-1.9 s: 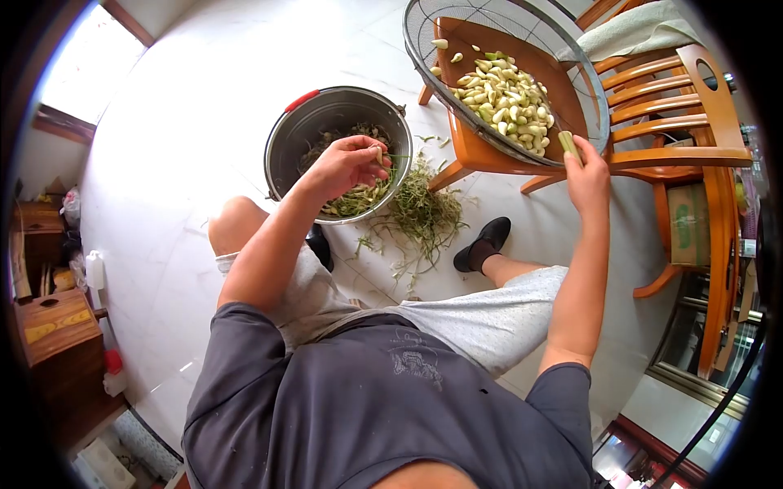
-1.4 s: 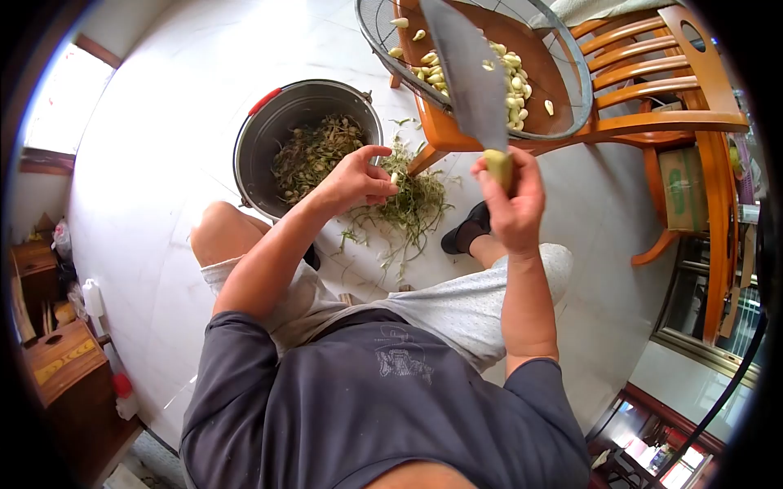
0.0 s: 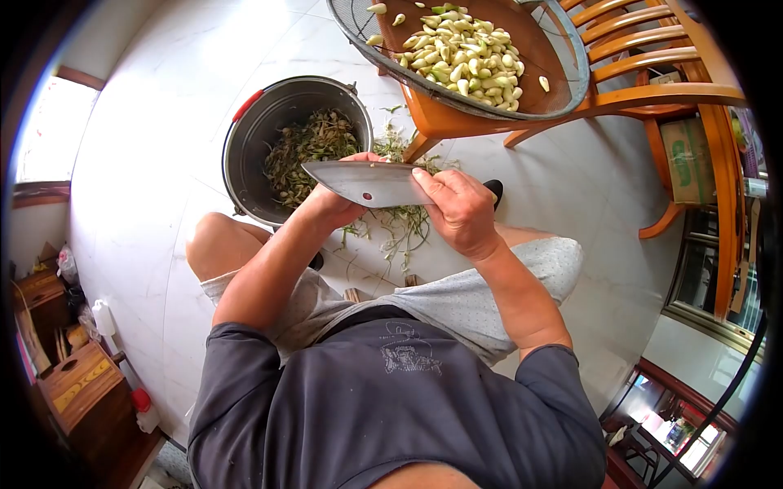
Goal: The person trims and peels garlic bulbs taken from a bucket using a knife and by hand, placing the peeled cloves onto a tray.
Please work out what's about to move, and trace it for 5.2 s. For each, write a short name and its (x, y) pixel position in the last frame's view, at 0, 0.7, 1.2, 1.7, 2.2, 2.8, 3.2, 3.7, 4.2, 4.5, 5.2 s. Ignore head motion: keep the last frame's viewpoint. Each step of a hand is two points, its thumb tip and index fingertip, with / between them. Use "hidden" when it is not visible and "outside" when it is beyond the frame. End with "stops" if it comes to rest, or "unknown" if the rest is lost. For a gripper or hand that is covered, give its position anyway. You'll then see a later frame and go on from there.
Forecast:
broad steel knife with yellowish handle: (385, 186) (431, 145) (426, 148) (405, 164) (427, 185) (427, 190) (416, 190) (419, 183) (430, 160) (416, 156) (407, 152)
small garlic bulb: hidden (389, 159) (371, 152) (379, 158) (407, 59) hidden hidden hidden hidden hidden hidden
small garlic bulb: hidden hidden hidden hidden hidden hidden hidden (304, 156) (348, 161) (369, 171) (361, 163)
left hand: (372, 164)/(383, 161) (387, 166)/(394, 156) (377, 152)/(370, 151) (383, 157)/(376, 157) (409, 66)/(399, 72) (282, 182)/(279, 189) (290, 189)/(289, 186) (301, 148)/(298, 150) (340, 158)/(343, 154) (359, 165)/(359, 163) (360, 172)/(360, 149)
right hand: (428, 192)/(420, 173) (456, 180)/(452, 172) (450, 180)/(449, 167) (438, 195)/(433, 187) (457, 206)/(457, 207) (457, 211)/(461, 211) (448, 208)/(447, 203) (452, 205)/(452, 200) (453, 193)/(455, 188) (439, 192)/(438, 191) (433, 187)/(431, 181)

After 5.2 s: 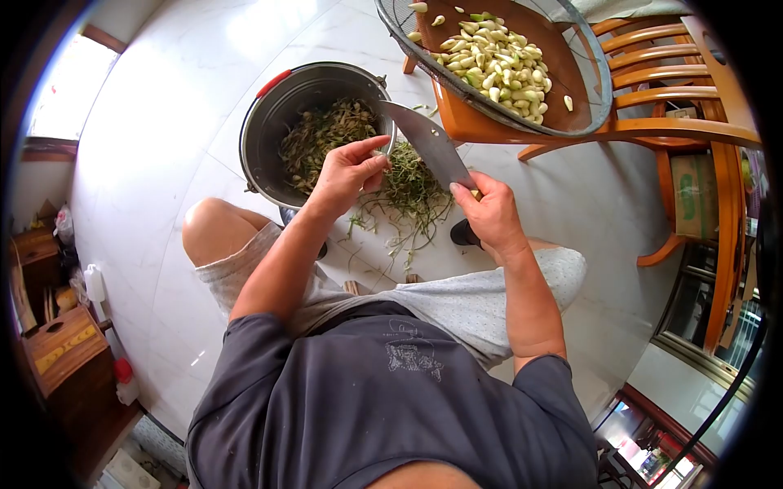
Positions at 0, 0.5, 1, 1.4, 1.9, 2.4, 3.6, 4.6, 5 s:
broad steel knife with yellowish handle: (434, 149) (429, 156) (406, 171) (405, 173) (448, 158) (431, 153) (429, 169) (459, 193) (438, 191)
left hand: (386, 162)/(387, 140) (386, 162)/(388, 153) (389, 171)/(391, 161) (390, 170)/(387, 165) (391, 166)/(392, 157) (387, 155)/(383, 152) (394, 159)/(391, 155) (337, 130)/(329, 136) (300, 185)/(301, 181)
right hand: (456, 186)/(454, 181) (457, 189)/(457, 178) (449, 193)/(444, 179) (449, 194)/(444, 181) (470, 190)/(470, 191) (457, 192)/(455, 185) (460, 199)/(461, 196) (482, 216)/(485, 216) (464, 211)/(465, 205)

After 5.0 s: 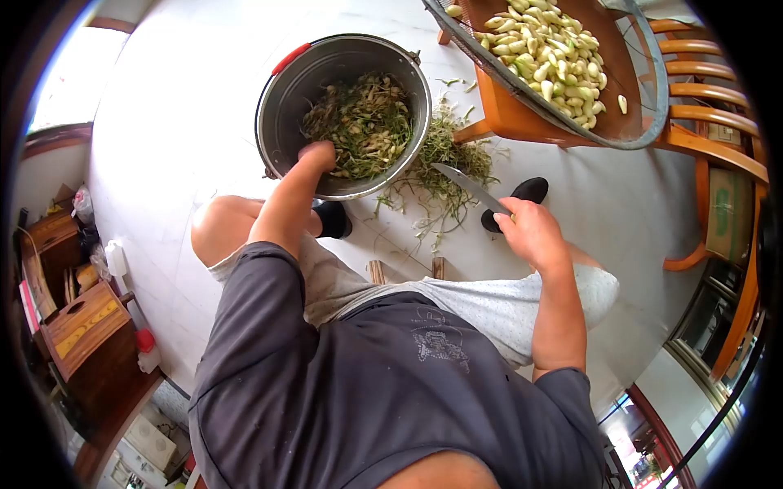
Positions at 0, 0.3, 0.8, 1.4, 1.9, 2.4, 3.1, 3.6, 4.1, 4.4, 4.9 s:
broad steel knife with yellowish handle: (475, 191) (471, 190) (479, 179) (452, 184) (441, 183) (448, 185) (490, 158) (486, 161) stops
small garlic bulb: hidden hidden (382, 135) (441, 181) hidden hidden (448, 168) (442, 163) (436, 157) (429, 158) (440, 157)
left hand: (324, 164)/(325, 159) (327, 165)/(327, 158) (380, 142)/(378, 149) (441, 184)/(442, 185) (438, 175)/(442, 180) (439, 172)/(438, 188) (447, 174)/(453, 167) (443, 170)/(447, 162) (437, 160)/(447, 157) (435, 156)/(445, 151) (433, 154)/(438, 153)
right hand: (501, 217)/(502, 208) (497, 215)/(498, 204) (509, 214)/(508, 204) (492, 217)/(494, 204) (486, 208)/(489, 195) (492, 207)/(496, 194) (514, 197)/(513, 191) (509, 200)/(508, 193) unknown

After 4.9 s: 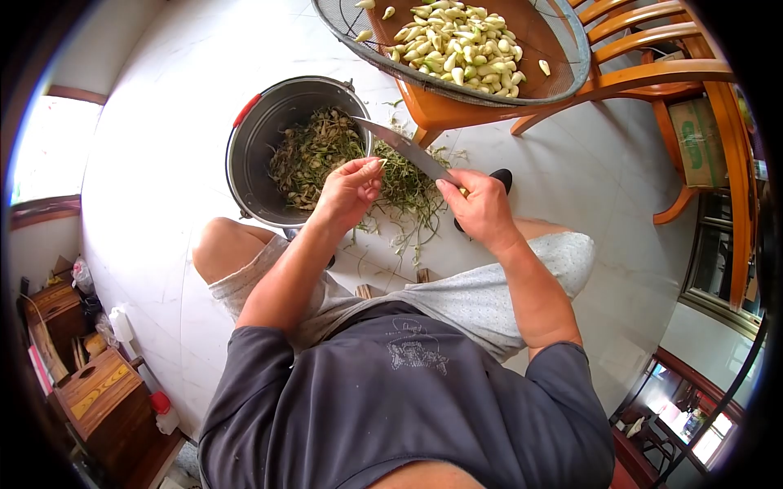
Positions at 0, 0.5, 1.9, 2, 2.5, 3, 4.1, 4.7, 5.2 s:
broad steel knife with yellowish handle: (412, 153) (400, 170) (430, 161) (434, 161) (440, 165) (413, 161) (422, 159) (391, 160) (376, 182)
small garlic bulb: hidden hidden hidden hidden hidden hidden (309, 148) (340, 160) (374, 166)
left hand: (372, 162)/(377, 161) (385, 167)/(385, 168) (469, 34)/(464, 40) (462, 43)/(458, 47) (388, 234)/(383, 227) (292, 176)/(291, 174) (306, 153)/(309, 144) (334, 161)/(340, 161) (367, 170)/(373, 165)
right hand: (443, 184)/(444, 177) (435, 192)/(434, 183) (458, 189)/(465, 193) (462, 189)/(469, 192) (465, 189)/(473, 189) (443, 182)/(449, 181) (453, 185)/(458, 183) (431, 188)/(428, 174) (426, 191)/(419, 176)

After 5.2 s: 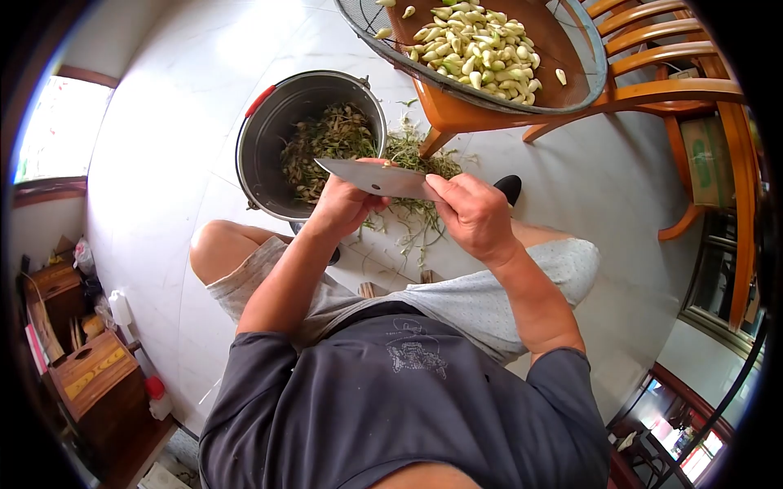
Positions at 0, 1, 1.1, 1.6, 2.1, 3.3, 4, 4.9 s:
broad steel knife with yellowish handle: (389, 181) (400, 175) (432, 157) (445, 153) (426, 157) (457, 158) (474, 155) (438, 166)
small garlic bulb: (387, 165) (399, 168) (401, 169) (397, 165) (386, 159) (413, 108) hidden hidden
left hand: (380, 169)/(386, 163) (393, 171)/(402, 168) (394, 171)/(406, 170) (396, 164)/(398, 158) (386, 161)/(380, 156) (405, 99)/(419, 113) (434, 216)/(431, 207) (337, 175)/(336, 168)
right hand: (438, 193)/(432, 178) (449, 189)/(445, 174) (466, 187)/(465, 178) (471, 184)/(472, 176) (459, 193)/(458, 181) (484, 190)/(484, 192) (494, 186)/(497, 189) (467, 191)/(470, 190)

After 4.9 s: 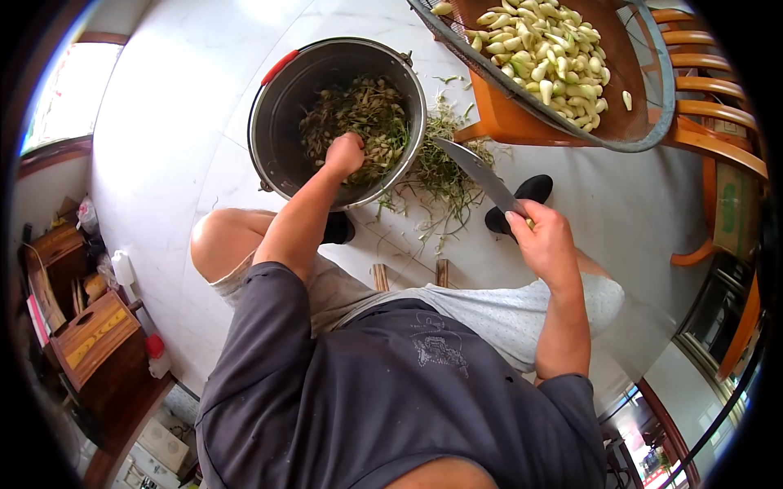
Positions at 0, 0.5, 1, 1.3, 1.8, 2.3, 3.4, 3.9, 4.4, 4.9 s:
broad steel knife with yellowish handle: (486, 180) (492, 178) (463, 199) (462, 209) (465, 209) (476, 202) (490, 183) (471, 183) (503, 197) (497, 195)
small garlic bulb: hidden (371, 131) (451, 194) hidden hidden hidden (437, 166) (446, 175) (518, 108) hidden
left hand: (362, 154)/(361, 145) (366, 143)/(376, 136) (445, 190)/(456, 197) (446, 187)/(459, 196) (448, 191)/(456, 197) (461, 190)/(468, 201) (440, 171)/(432, 159) (450, 178)/(439, 168) (525, 120)/(511, 100) (371, 121)/(370, 125)
right hand: (513, 216)/(515, 212) (519, 222)/(518, 209) (509, 239)/(509, 220) (508, 238)/(510, 223) (508, 238)/(511, 222) (523, 232)/(524, 218) (517, 230)/(515, 215) (512, 230)/(509, 218) (527, 230)/(529, 232) (523, 230)/(526, 230)

